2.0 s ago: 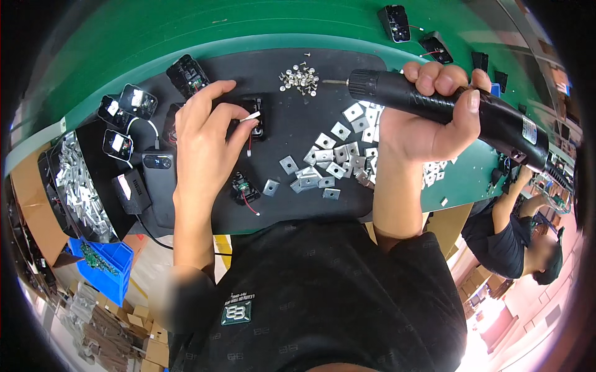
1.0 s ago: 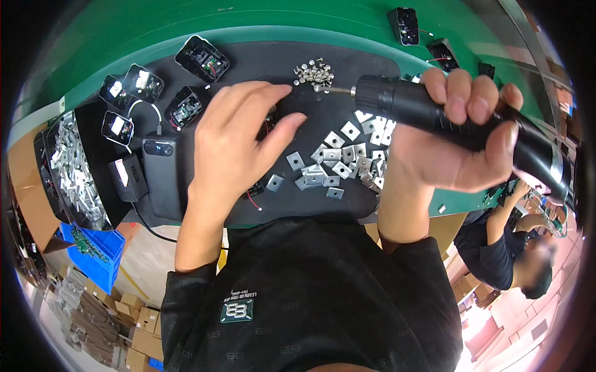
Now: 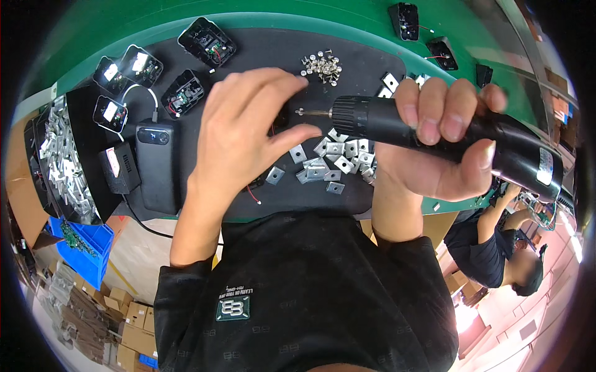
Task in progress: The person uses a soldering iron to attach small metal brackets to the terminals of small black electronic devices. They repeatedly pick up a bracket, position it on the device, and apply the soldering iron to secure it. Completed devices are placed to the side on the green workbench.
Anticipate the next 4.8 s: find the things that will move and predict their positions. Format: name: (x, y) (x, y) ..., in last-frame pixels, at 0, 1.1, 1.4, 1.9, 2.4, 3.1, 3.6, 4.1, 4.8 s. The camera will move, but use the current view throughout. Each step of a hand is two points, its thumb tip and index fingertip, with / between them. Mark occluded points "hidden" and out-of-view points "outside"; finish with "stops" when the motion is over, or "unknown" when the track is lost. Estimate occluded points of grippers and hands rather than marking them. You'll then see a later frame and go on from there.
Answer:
black electric screwdriver: (442, 132) (412, 91) (412, 92) (454, 133) (471, 139) (479, 159) (475, 133) (482, 143) (476, 153)
black device housing with red wire: (281, 119) (280, 105) (284, 103) (278, 120) hidden hidden hidden hidden hidden
black device housing with red wire: (255, 182) (255, 182) (255, 182) (255, 182) (255, 182) (255, 182) (283, 133) (281, 130) hidden
left hand: (299, 131)/(294, 82) (283, 127)/(287, 68) (288, 125)/(290, 69) (288, 140)/(267, 76) unknown
right hand: (491, 173)/(504, 101) (391, 82)/(415, 40) (362, 78)/(391, 49) (508, 164)/(514, 124) (495, 143)/(504, 111) (489, 149)/(503, 132) (476, 122)/(491, 107) (478, 130)/(493, 113) (476, 148)/(489, 121)

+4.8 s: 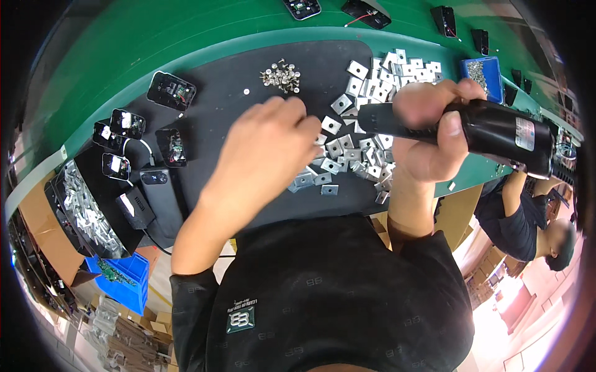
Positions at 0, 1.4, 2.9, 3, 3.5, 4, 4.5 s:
black electric screwdriver: (456, 126) (403, 93) (411, 133) (407, 133) (397, 135) (363, 148) (346, 157)
small metal bracket: hidden (266, 162) hidden hidden hidden (273, 143) (272, 142)
left hand: (306, 145)/(304, 126) (261, 166)/(253, 155) (288, 148)/(288, 136) (288, 148)/(286, 136) (286, 173)/(267, 128) (281, 173)/(267, 123) (280, 173)/(269, 123)
right hand: (451, 120)/(465, 81) (457, 84)/(441, 28) (482, 155)/(472, 75) (476, 154)/(464, 74) (456, 155)/(448, 55) (340, 171)/(367, 85) (300, 182)/(328, 125)

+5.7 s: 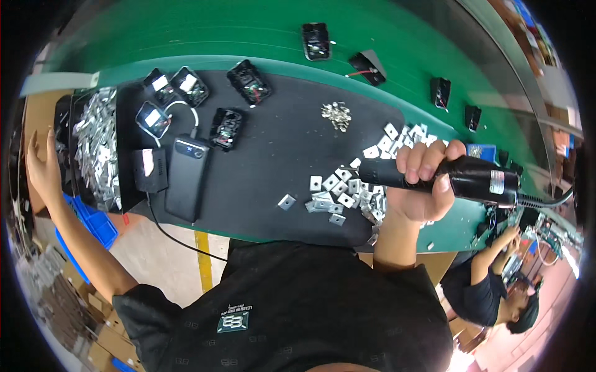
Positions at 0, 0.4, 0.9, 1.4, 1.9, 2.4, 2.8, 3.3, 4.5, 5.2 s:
black electric screwdriver: (440, 177) (443, 201) (449, 172) (440, 164) (442, 164) (443, 163) (439, 162) (448, 169) (428, 175) (415, 171)
black device housing with red wire: (316, 42) (316, 42) (316, 42) (316, 42) (295, 35) (301, 138) (305, 152) (309, 169) (309, 169) (314, 164)
small metal bracket: (316, 183) (320, 185) (305, 163) (280, 37) (296, 34) hidden hidden hidden (302, 159) (312, 157)
left hand: (53, 134)/(39, 131) (310, 194)/(313, 175) (290, 166)/(289, 158) (270, 40)/(262, 31) (292, 36)/(284, 26) (287, 123)/(293, 105) (320, 163)/(335, 135) (335, 150)/(337, 140) (293, 194)/(310, 133) (307, 186)/(321, 139)
right hand: (444, 184)/(451, 148) (442, 207)/(458, 177) (436, 150)/(462, 146) (425, 142)/(450, 133) (430, 150)/(445, 134) (446, 154)/(455, 135) (457, 161)/(463, 136) (470, 172)/(478, 144) (436, 174)/(446, 141) (395, 168)/(420, 138)

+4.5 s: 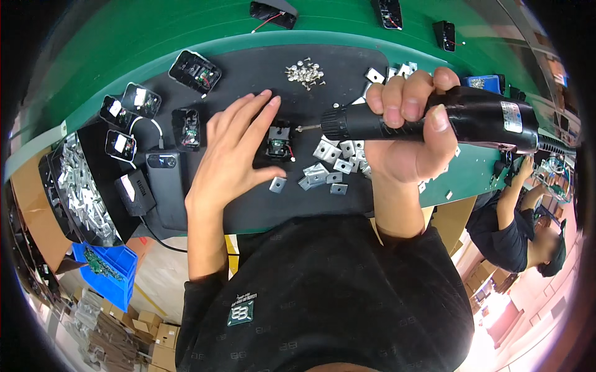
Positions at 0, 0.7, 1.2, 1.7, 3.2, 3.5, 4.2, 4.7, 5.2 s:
black electric screwdriver: (428, 119) (409, 117) (404, 121) (455, 141) (449, 116) (453, 119) (450, 131) stops
black device housing with red wire: (277, 141) (289, 136) (291, 133) (244, 189) hidden hidden hidden hidden hidden
black device housing with red wire: (274, 11) (274, 11) (274, 11) (274, 11) (252, 50) (275, 122) (277, 127) stops
small metal bracket: (278, 133) (290, 128) (292, 126) hidden hidden hidden hidden hidden hidden
small metal bracket: (277, 184) (277, 184) (277, 184) (277, 184) (277, 184) (277, 184) (281, 184) (283, 123) (276, 123)
left hand: (281, 173)/(277, 102) (295, 160)/(293, 105) (301, 156)/(297, 103) (277, 196)/(247, 135) (262, 55)/(268, 6) (272, 146)/(294, 90) (282, 192)/(275, 181) (275, 132)/(271, 120) (271, 131)/(266, 121)
right hand: (439, 115)/(441, 71) (379, 119)/(405, 72) (339, 122)/(377, 92) (502, 170)/(513, 97) (428, 105)/(448, 72) (445, 107)/(463, 78) (468, 139)/(483, 82) (469, 149)/(485, 89) (465, 147)/(478, 85)

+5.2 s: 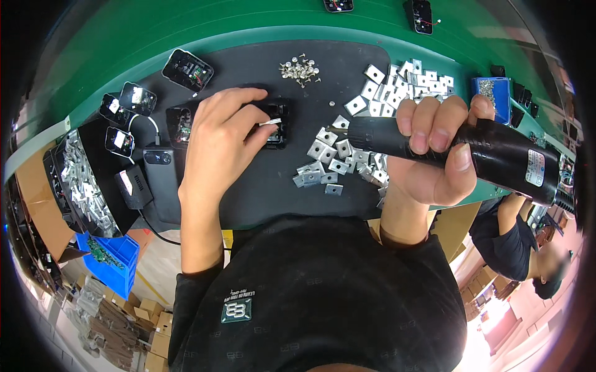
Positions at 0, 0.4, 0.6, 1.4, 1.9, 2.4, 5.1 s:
black electric screwdriver: (452, 144) (446, 141) (444, 141) (435, 158) (418, 146) (380, 127) outside
left hand: (265, 129)/(260, 120) (269, 129)/(264, 117) (268, 125)/(268, 99) (296, 149)/(293, 137) (290, 156)/(277, 107) (288, 153)/(282, 99) unknown
right hand: (464, 159)/(484, 89) (462, 160)/(479, 82) (463, 160)/(480, 81) (493, 192)/(512, 114) (463, 176)/(476, 91) (379, 136)/(408, 65) unknown

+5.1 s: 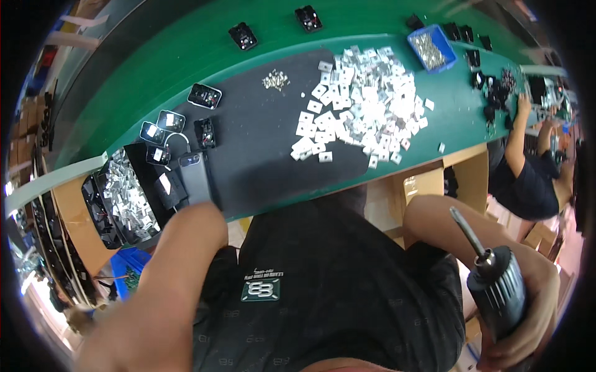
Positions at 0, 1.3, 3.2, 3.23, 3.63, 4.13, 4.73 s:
black electric screwdriver: (498, 293) (397, 99) (374, 147) (375, 148) (352, 136) (326, 113) (305, 95)
black device housing with red wire: (243, 36) (227, 42) (256, 127) (256, 127) (256, 127) (256, 127) (260, 132)
small metal bracket: hidden (225, 45) (262, 126) (262, 126) (262, 126) (266, 128) (270, 131)

